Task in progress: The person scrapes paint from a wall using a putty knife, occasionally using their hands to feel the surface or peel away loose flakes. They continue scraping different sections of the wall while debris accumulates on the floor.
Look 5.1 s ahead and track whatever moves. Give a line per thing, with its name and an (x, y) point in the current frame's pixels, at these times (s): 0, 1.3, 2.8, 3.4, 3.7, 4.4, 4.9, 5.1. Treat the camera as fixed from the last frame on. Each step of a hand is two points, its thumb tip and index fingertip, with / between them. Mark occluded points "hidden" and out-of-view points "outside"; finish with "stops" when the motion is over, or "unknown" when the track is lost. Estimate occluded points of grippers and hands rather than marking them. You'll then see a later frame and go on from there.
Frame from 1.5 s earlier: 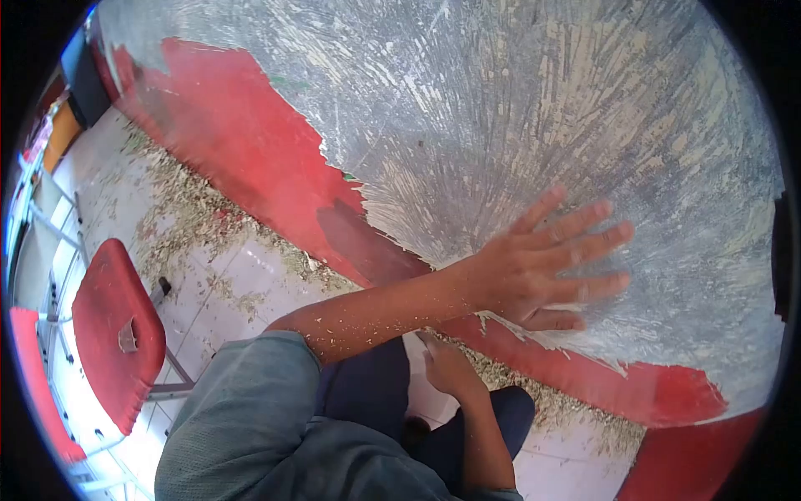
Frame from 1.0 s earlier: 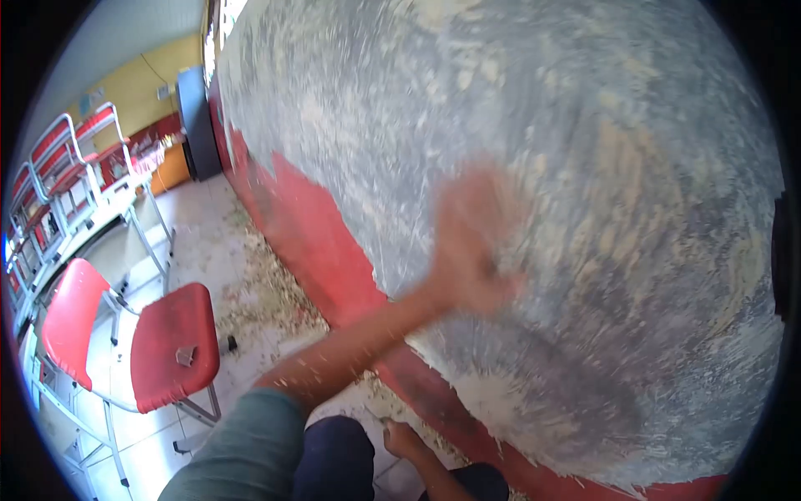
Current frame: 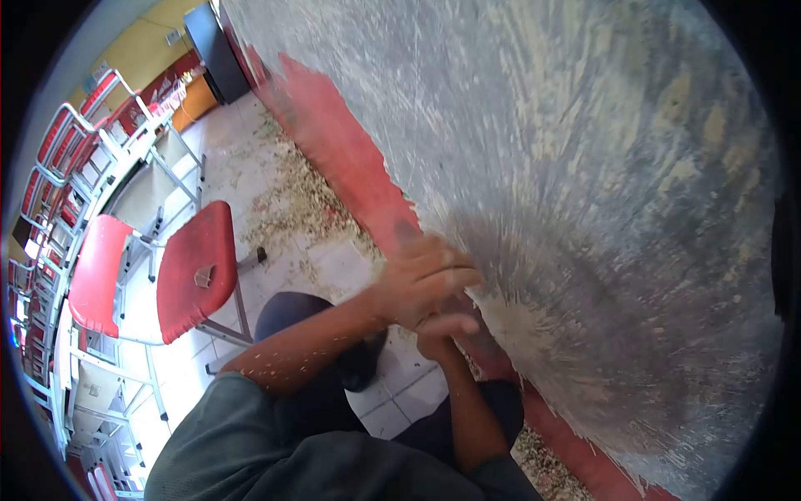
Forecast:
metal putty knife: hidden (415, 243) (438, 218) (424, 239) (418, 233) (404, 226) stops
left hand: (471, 308)/(474, 271) (390, 216)/(403, 227) (434, 175)/(441, 197) (409, 205)/(434, 208) (406, 204)/(431, 204) (405, 201)/(418, 204) (410, 202)/(422, 211) (408, 199)/(426, 206)
right hand: (421, 329)/(419, 311) (409, 251)/(429, 221) (415, 241)/(452, 220) (411, 272)/(434, 232) (402, 265)/(424, 230) (387, 247)/(397, 207) (387, 250)/(400, 210) (389, 247)/(405, 208)

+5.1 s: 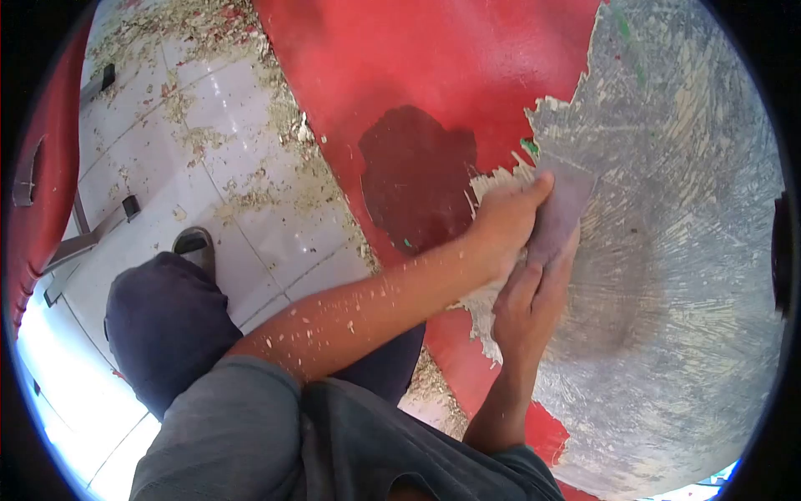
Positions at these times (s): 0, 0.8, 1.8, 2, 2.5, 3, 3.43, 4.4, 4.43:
metal putty knife: (552, 227) (550, 222) (544, 220) (541, 221) (542, 214) (546, 215) (548, 207) (545, 198) (546, 197)
left hand: (544, 170)/(553, 192) (539, 163)/(551, 191) (534, 164)/(544, 193) (532, 156)/(546, 181) (531, 157)/(545, 180) (536, 158)/(535, 194) (539, 157)/(548, 186) (531, 146)/(543, 175) (533, 151)/(545, 179)
right hand: (539, 255)/(569, 213) (533, 241)/(567, 197) (526, 250)/(561, 204) (527, 249)/(564, 203) (528, 241)/(560, 198) (530, 247)/(563, 204) (534, 249)/(566, 210) (533, 243)/(565, 201) (534, 242)/(564, 200)

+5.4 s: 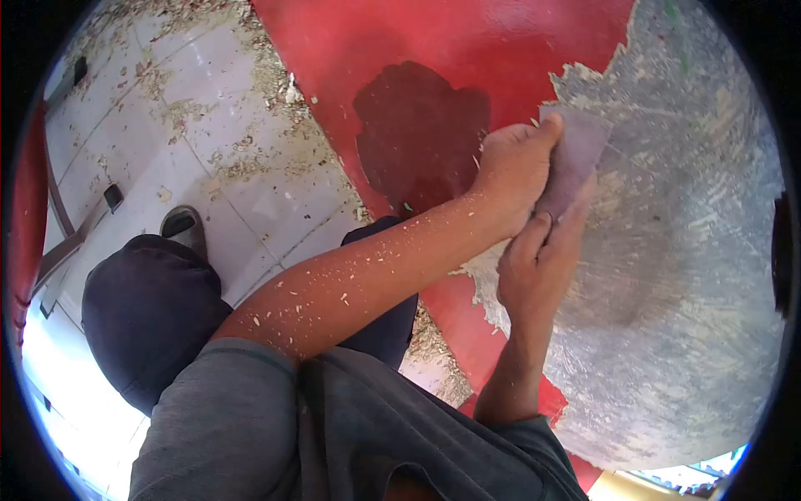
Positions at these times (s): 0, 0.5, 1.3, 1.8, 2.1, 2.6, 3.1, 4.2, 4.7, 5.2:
metal putty knife: (567, 173) (485, 166) (439, 134) (299, 209) (306, 220) (248, 236) (275, 209) (451, 286) (467, 297) (467, 231)
left hand: (552, 123)/(556, 155) (485, 129)/(472, 151) (422, 21)/(431, 51) (571, 153)/(547, 82) (548, 255)/(550, 191) (494, 240)/(527, 197) (614, 256)/(660, 232) (610, 224)/(655, 203) (392, 289)/(387, 280) (422, 271)/(417, 259)
right hand: (554, 220)/(593, 173) (457, 188)/(465, 171) (419, 160)/(412, 161) (316, 241)/(314, 226) (319, 242)/(320, 225) (269, 243)/(262, 226) (295, 232)/(281, 209) (464, 311)/(461, 298) (474, 317)/(472, 321) (465, 249)/(465, 247)

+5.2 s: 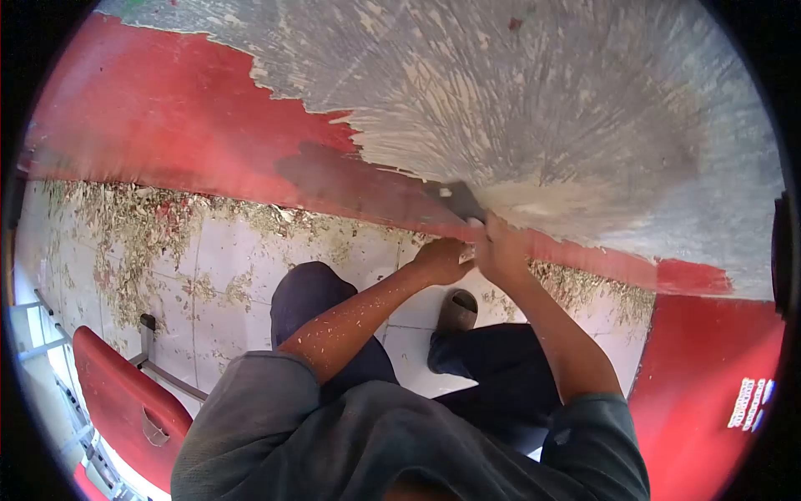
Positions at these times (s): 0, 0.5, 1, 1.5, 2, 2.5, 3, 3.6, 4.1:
metal putty knife: (466, 207) (417, 188) (478, 215) (459, 208) (468, 208) (476, 211) (470, 207) (456, 200) (459, 200)
left hand: (473, 262)/(465, 253) (480, 307)/(480, 290) (447, 197)/(478, 201) (428, 187)/(466, 185) (440, 189)/(474, 190) (445, 186)/(483, 189) (433, 185)/(470, 182) (419, 179)/(456, 176) (424, 181)/(460, 180)
right hand: (475, 225)/(480, 219) (435, 217)/(447, 204) (486, 234)/(490, 196) (458, 223)/(468, 185) (462, 224)/(472, 186) (464, 218)/(473, 181) (462, 225)/(470, 188) (441, 217)/(457, 177) (445, 221)/(463, 181)

